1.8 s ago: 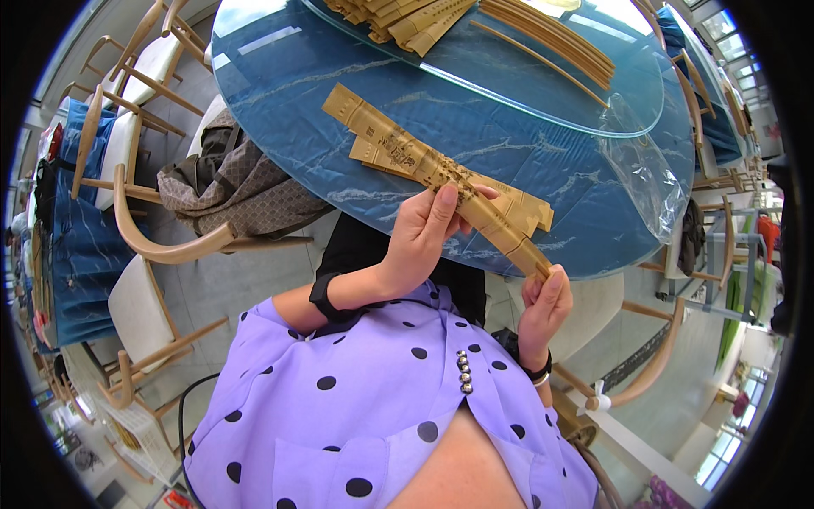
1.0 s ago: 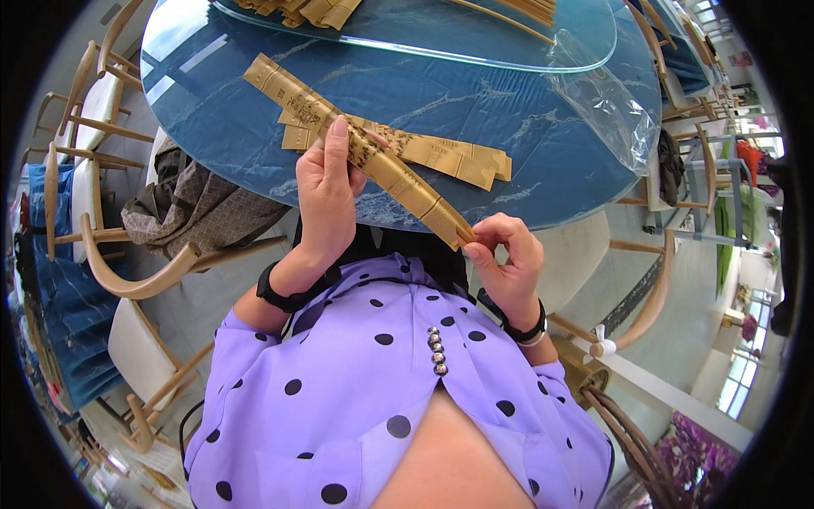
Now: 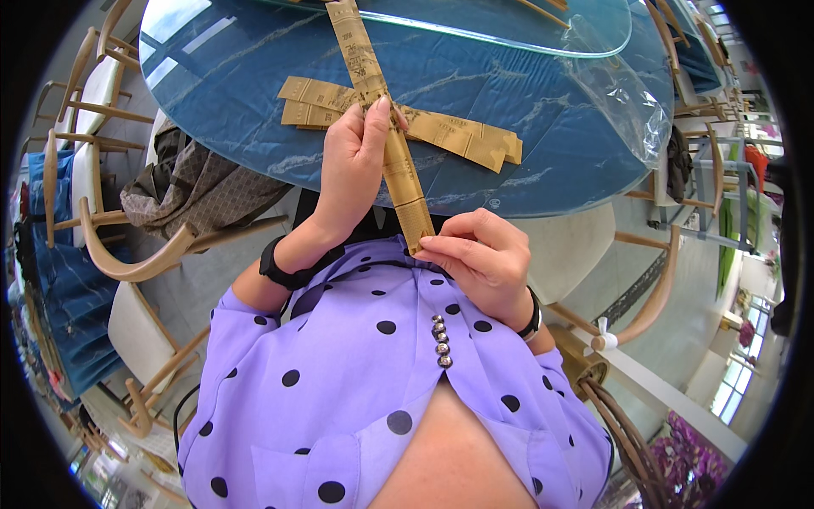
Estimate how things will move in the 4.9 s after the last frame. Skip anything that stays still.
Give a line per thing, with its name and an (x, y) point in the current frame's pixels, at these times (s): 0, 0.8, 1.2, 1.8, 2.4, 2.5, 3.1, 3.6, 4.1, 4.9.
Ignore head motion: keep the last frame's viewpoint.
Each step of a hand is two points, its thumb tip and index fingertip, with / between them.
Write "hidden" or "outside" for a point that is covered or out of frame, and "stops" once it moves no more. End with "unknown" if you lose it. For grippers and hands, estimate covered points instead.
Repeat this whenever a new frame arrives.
brown paper chopstick sleeve: (383, 121) (389, 124) (382, 56) outside hidden hidden hidden hidden hidden hidden
pair of wooden chopsticks: outside outside outside outside outside outside outside outside outside (568, 199)
left hand: (382, 101)/(401, 129) (391, 106)/(405, 135) (401, 107)/(411, 122) outside outside (382, 82)/(379, 26) (363, 215)/(359, 167) (371, 227)/(373, 190) (419, 197)/(429, 168) (471, 145)/(475, 109)
right hand: (419, 258)/(430, 243) (425, 251)/(436, 238) (420, 230)/(435, 217) (470, 209)/(488, 207) (518, 58)/(532, 43) (493, 1)/outside outside outside outside (535, 193)/(543, 208)

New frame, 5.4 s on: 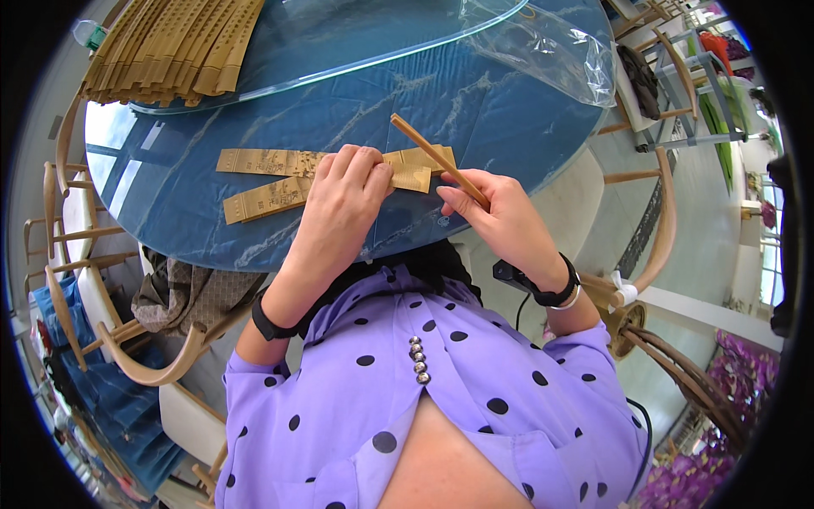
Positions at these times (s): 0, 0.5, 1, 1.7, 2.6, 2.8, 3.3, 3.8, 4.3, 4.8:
brown paper chopstick sleeve: (320, 165) (325, 194) (314, 206) (313, 200) (292, 194) (291, 196) (289, 190) (277, 170) (294, 169) (283, 180)
pair of wooden chopsticks: (477, 196) (458, 184) (450, 187) (448, 193) (479, 184) (487, 186) (478, 192) (433, 207) (431, 217) (412, 214)
left hand: (384, 192)/(385, 175) (417, 222)/(408, 166) (421, 232)/(397, 181) (419, 233)/(407, 197) (386, 208)/(372, 171) (387, 208)/(371, 169) (393, 201)/(378, 152) (343, 196)/(357, 205) (353, 196)/(373, 212) (313, 187)/(338, 194)
right hand: (443, 192)/(443, 191) (427, 199)/(423, 195) (423, 211)/(417, 206) (419, 214)/(419, 210) (466, 200)/(487, 173) (471, 202)/(498, 169) (454, 207)/(477, 174) (421, 216)/(440, 185) (413, 220)/(430, 189) (416, 224)/(427, 190)

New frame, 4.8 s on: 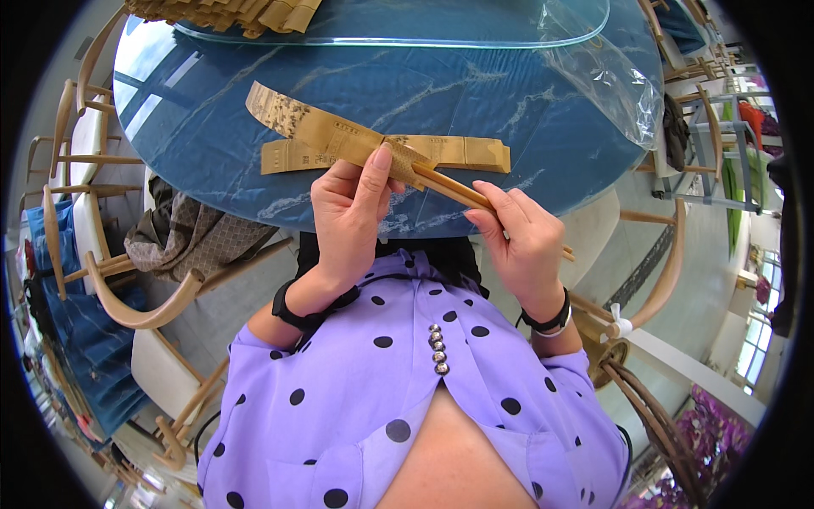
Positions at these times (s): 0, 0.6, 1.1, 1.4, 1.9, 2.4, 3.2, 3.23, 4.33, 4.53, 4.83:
brown paper chopstick sleeve: (337, 136) (292, 136) (291, 132) (298, 131) (308, 135) (311, 140) (326, 141) (329, 144) (347, 155) (343, 152) (356, 159)
pair of wooden chopsticks: (483, 202) (464, 199) (462, 194) (462, 191) (462, 193) (457, 199) (483, 203) (486, 205) (502, 217) (508, 219) (512, 222)
left hand: (376, 150)/(397, 164) (346, 154)/(373, 157) (353, 153)/(384, 159) (345, 150)/(378, 158) (352, 148)/(391, 151) (343, 150)/(378, 156) (351, 152)/(392, 156) (354, 154)/(394, 157) (358, 161)/(404, 163) (352, 155)/(400, 159) (359, 161)/(406, 166)
right hand: (465, 213)/(483, 183) (530, 244)/(545, 239) (521, 238)/(541, 236) (523, 238)/(542, 235) (516, 238)/(539, 234) (505, 238)/(531, 233) (510, 235)/(535, 234) (509, 235)/(534, 234) (499, 234)/(526, 233) (500, 235)/(525, 233) unknown

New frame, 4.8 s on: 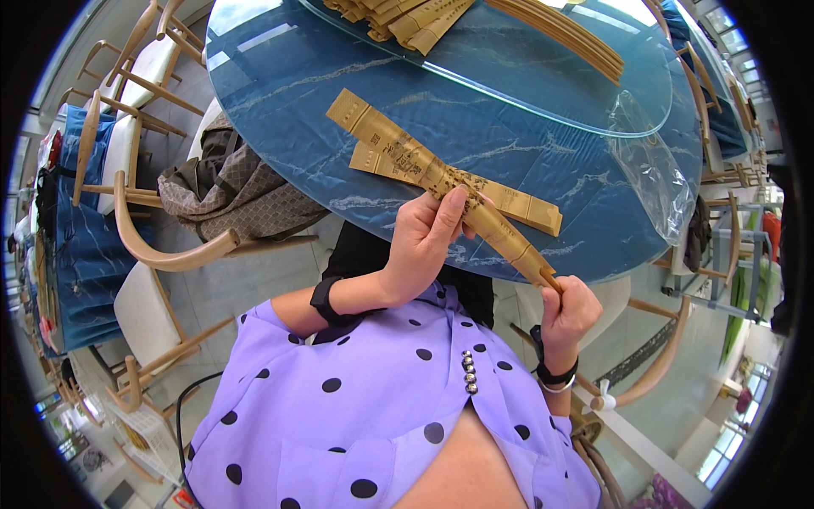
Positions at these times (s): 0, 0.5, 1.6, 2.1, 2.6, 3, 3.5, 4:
pair of wooden chopsticks: (550, 278) (555, 284) (527, 284) (528, 286) (531, 288) (535, 285) (534, 279) (522, 278)
left hand: (453, 187)/(485, 204) (446, 181)/(480, 200) (399, 147)/(433, 172) (408, 144)/(442, 172) (424, 148)/(454, 178) stops

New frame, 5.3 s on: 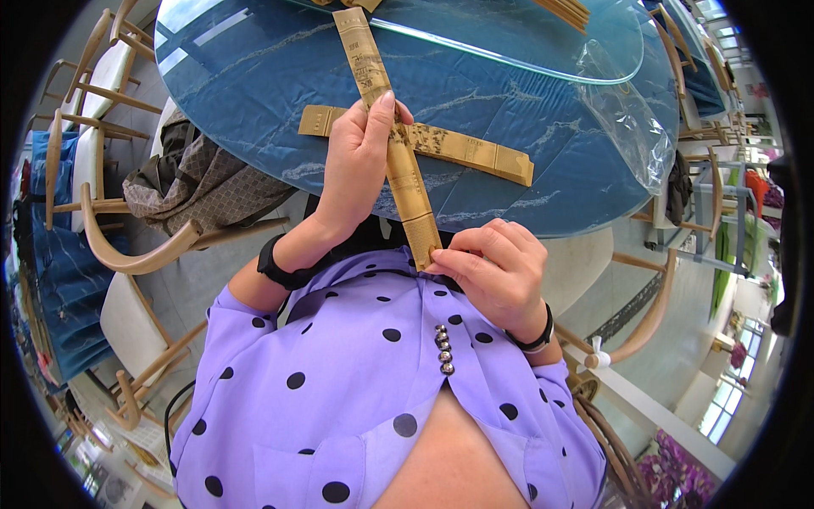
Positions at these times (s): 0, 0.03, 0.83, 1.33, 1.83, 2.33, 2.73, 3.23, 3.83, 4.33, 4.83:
brown paper chopstick sleeve: (394, 137) (396, 137) (395, 124) (390, 120) (394, 122) (415, 83) outside outside hidden hidden hidden
pair of wooden chopsticks: hidden hidden hidden hidden hidden hidden hidden hidden outside (506, 8) (507, 13)
left hand: (389, 95)/(408, 125) (392, 96)/(409, 127) (400, 98)/(417, 130) (391, 94)/(416, 126) (388, 82)/(416, 111) (423, 116)/(438, 140) outside outside (375, 129)/(382, 86) (381, 177)/(381, 149) (392, 187)/(394, 164)
right hand: (435, 269)/(445, 257) (435, 267)/(444, 256) (439, 256)/(438, 251) (430, 264)/(432, 246) (425, 263)/(446, 232) (427, 246)/(448, 226) (463, 224)/(481, 217) (523, 172)/(540, 171) outside (517, 6)/(523, 3) (513, 20)/(522, 15)

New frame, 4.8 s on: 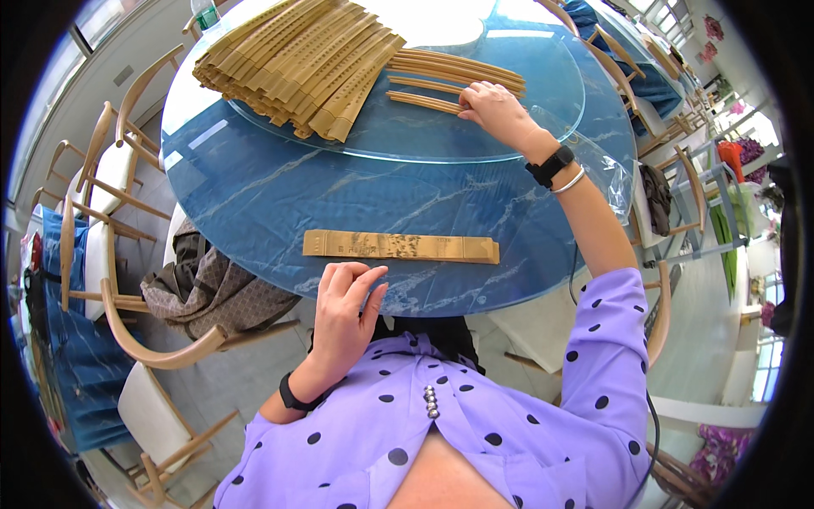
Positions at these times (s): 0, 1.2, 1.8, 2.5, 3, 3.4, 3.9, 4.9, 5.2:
brown paper chopstick sleeve: (402, 246) (402, 246) (402, 246) (410, 246) (411, 251) (409, 253) (388, 285) (380, 279) (376, 288)
pair of wooden chopsticks: (455, 108) (433, 258) (471, 300) (530, 261) (522, 260) (517, 262) (502, 279) (489, 280) (494, 277)
left hand: (383, 288)/(382, 270) (278, 229)/(336, 181) (394, 264)/(411, 226) (417, 259)/(419, 230) (414, 267)/(418, 237) (411, 270)/(413, 237) (463, 311)/(462, 266) (455, 311)/(462, 276) (455, 298)/(453, 278)
right hand: (461, 114)/(468, 106) (441, 263)/(438, 247) (436, 305)/(456, 290) (511, 253)/(514, 251) (497, 255)/(483, 259) (491, 257)/(478, 264) (475, 285)/(467, 297) (463, 296)/(468, 299) (465, 293)/(469, 297)

